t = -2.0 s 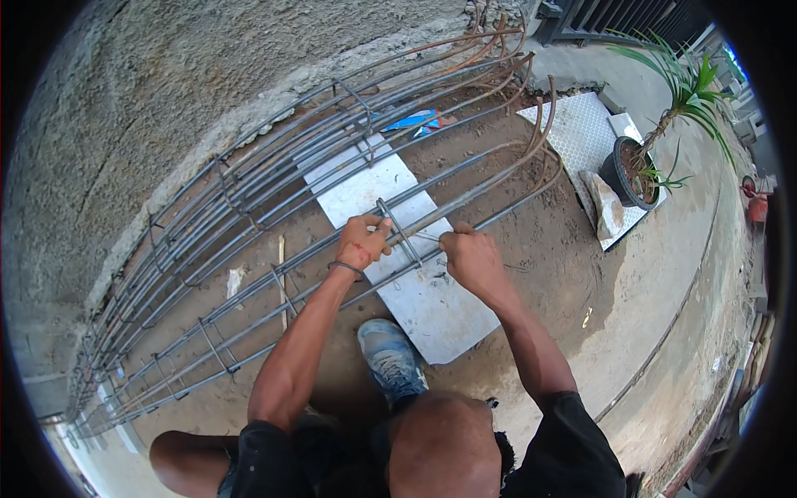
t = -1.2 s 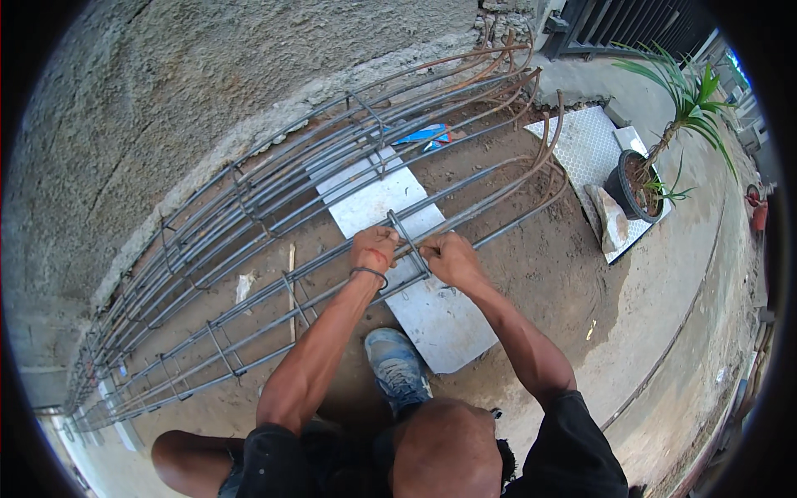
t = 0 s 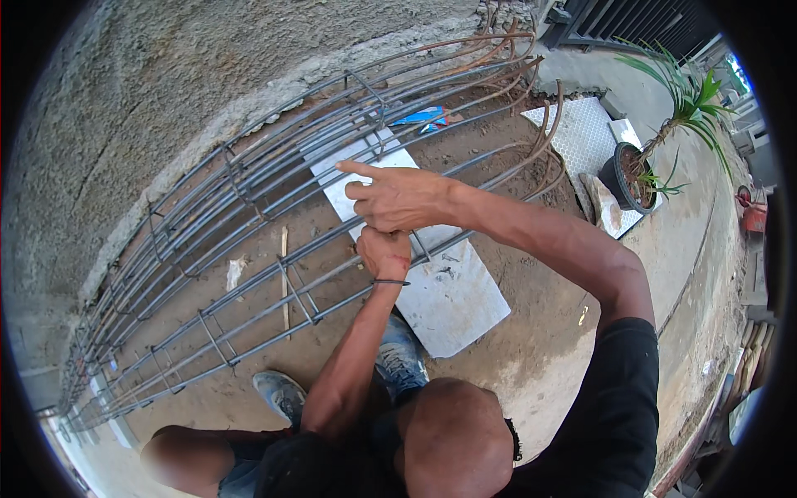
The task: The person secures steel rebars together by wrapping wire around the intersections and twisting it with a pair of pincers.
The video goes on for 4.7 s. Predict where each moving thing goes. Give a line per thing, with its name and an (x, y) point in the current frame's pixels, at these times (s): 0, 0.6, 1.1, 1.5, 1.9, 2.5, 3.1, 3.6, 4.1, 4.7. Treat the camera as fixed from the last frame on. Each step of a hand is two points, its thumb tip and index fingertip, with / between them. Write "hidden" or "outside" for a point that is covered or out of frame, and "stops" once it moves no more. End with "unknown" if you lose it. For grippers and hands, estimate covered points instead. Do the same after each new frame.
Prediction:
steel pincers with dark handles: hidden hidden hidden hidden hidden hidden hidden (475, 403) (477, 404) (506, 406)
thin tie wire: (380, 227) (381, 204) (404, 226) (442, 243) (423, 249) (420, 227) (405, 232) (421, 211) (425, 213) (425, 221)
left hand: (397, 220)/(392, 226) (399, 209)/(398, 219) (386, 219)/(395, 222) (443, 244)/(435, 231) (417, 263)/(415, 247) (412, 238)/(405, 240) (409, 239)/(406, 230) (422, 225)/(413, 214) (428, 222)/(417, 226) (434, 225)/(422, 226)
right hand: (393, 213)/(396, 210) (415, 233)/(417, 232) (422, 227)/(423, 225) (413, 223)/(420, 213) (432, 222)/(432, 218) (415, 222)/(438, 228) (429, 242)/(424, 230) (474, 407)/(490, 405) (456, 408)/(473, 418) (494, 418)/(495, 418)

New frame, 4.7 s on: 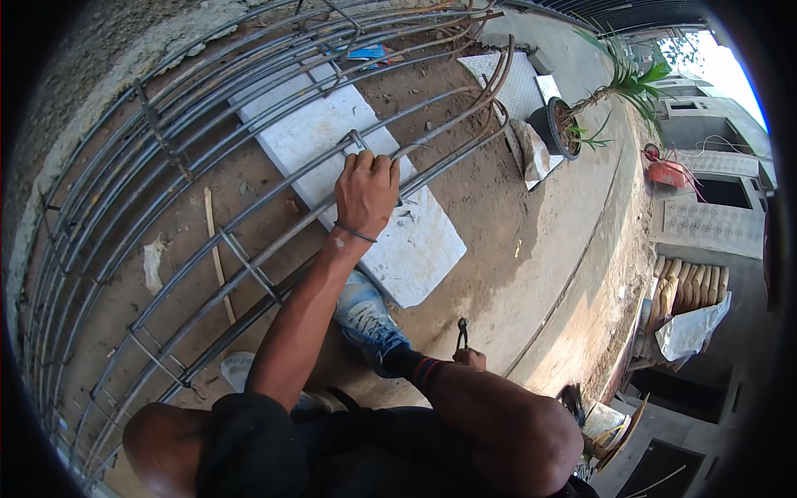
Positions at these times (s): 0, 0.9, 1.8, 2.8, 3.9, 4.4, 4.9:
steel pincers with dark handles: (463, 340) (418, 159) (424, 149) (435, 160) (436, 145) (439, 167) (436, 143)
thin tie wire: (383, 162) (382, 176) (388, 169) (460, 177) hidden hidden hidden
left hand: (393, 166)/(380, 168) (379, 182)/(376, 162) (379, 155)/(415, 156) (416, 138)/(429, 145) (411, 124)/(425, 125) (422, 136)/(433, 153) (414, 136)/(424, 135)
right hand: (456, 354)/(456, 354) (465, 160)/(441, 151) (455, 135)/(452, 119) (499, 162)/(501, 153) (501, 128)/(492, 114) (478, 177)/(490, 193) (496, 135)/(489, 123)

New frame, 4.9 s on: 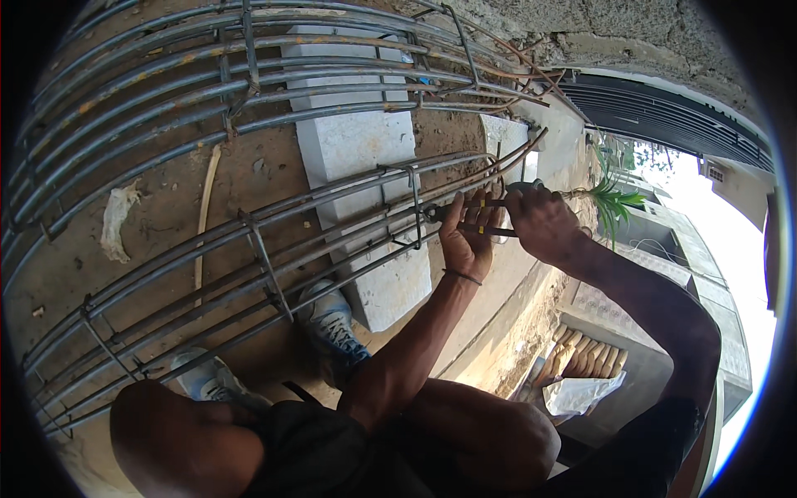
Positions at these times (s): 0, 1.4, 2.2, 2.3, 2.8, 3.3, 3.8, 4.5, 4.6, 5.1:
steel pincers with dark handles: (478, 217) (470, 233) (474, 281) (457, 285) (403, 272) (415, 273) (434, 292) stops
thin tie wire: hidden hidden (415, 219) (404, 210) (429, 178) (416, 229) (434, 247) (409, 287) (402, 284) (384, 233)
left hand: (456, 197)/(465, 200) (448, 197)/(456, 204) (422, 216)/(415, 219) (419, 220)/(412, 225) (421, 175)/(429, 178) (419, 217)/(414, 228) (437, 232)/(439, 235) (400, 289)/(417, 279) (402, 285)/(413, 275) (373, 228)/(365, 224)
right hand: (519, 227)/(518, 215) (509, 262)/(512, 252) (472, 311)/(474, 289) (450, 317)/(456, 299) (385, 301)/(417, 283) (399, 297)/(427, 276) (433, 257)/(423, 250) (398, 286)/(394, 294) (399, 285)/(395, 291) (401, 238)/(400, 242)

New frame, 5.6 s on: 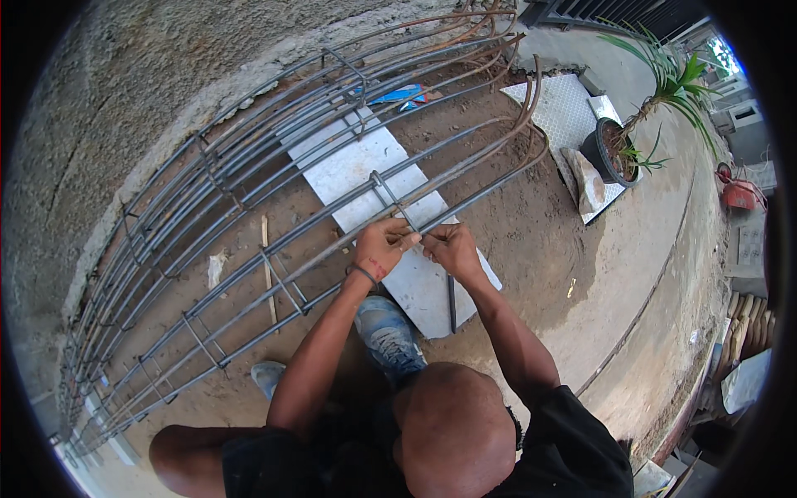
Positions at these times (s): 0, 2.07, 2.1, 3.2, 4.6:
left hand: (417, 236)/(410, 227) (407, 242)/(402, 219) (406, 241)/(402, 217) (417, 232)/(412, 232) (411, 258)/(408, 249)

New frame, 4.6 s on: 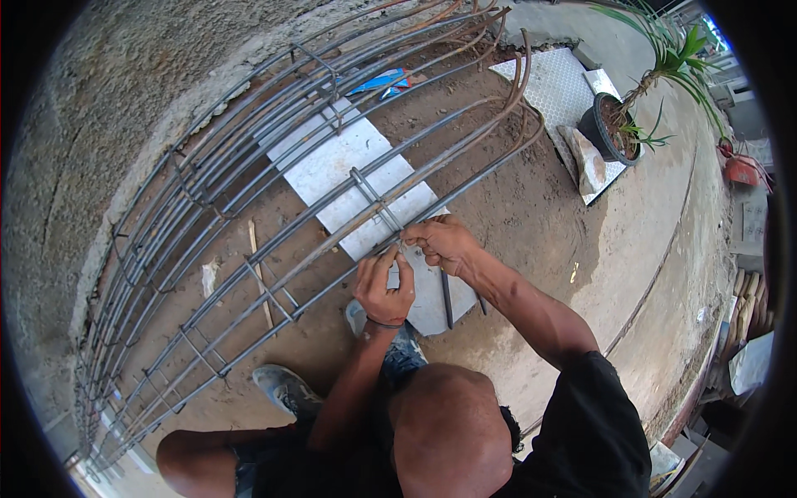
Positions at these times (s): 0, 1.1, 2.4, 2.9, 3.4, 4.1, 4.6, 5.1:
steel pincers with dark handles: (455, 279) (455, 279) (459, 259) (458, 260) (445, 276) (431, 285) (455, 263) (457, 274)
thin tie wire: (401, 243) (413, 240) (420, 240) (420, 240) (415, 238) stops
left hand: (398, 255)/(394, 246) (406, 231)/(413, 239) (431, 250)/(425, 241) (432, 248)/(429, 241) (417, 237)/(416, 246) (413, 247)/(408, 237) (442, 224)/(456, 231) (443, 223)/(450, 238)
right hand: (405, 232)/(412, 238) (457, 266)/(471, 257) (500, 281)/(463, 268) (493, 284)/(463, 270) (478, 297)/(443, 280) (451, 309)/(440, 296) (485, 285)/(476, 272) (481, 296)/(484, 266)

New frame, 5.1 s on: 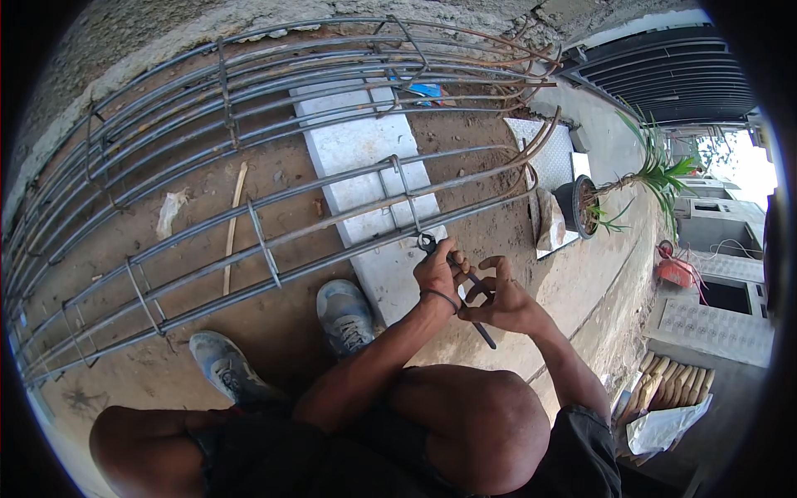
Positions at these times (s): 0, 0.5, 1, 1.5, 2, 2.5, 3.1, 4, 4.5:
steel pincers with dark handles: (461, 283) (462, 270) (465, 283) (471, 264) (460, 287) (475, 260) (459, 276) (469, 274) (449, 301)
left hand: (449, 236)/(450, 250) (449, 236)/(459, 243) (463, 240)/(456, 259) (470, 236)/(479, 242) (468, 249)/(463, 268) (470, 230)/(475, 239) (470, 245)/(469, 261) (464, 243)/(467, 244) (444, 262)/(438, 273)
right hand: (471, 307)/(474, 282) (482, 303)/(481, 291) (476, 317)/(470, 314) (494, 293)/(495, 280) (478, 320)/(463, 325) (510, 275)/(510, 266) (482, 301)/(484, 301) (491, 305)/(492, 286) (478, 308)/(473, 319)

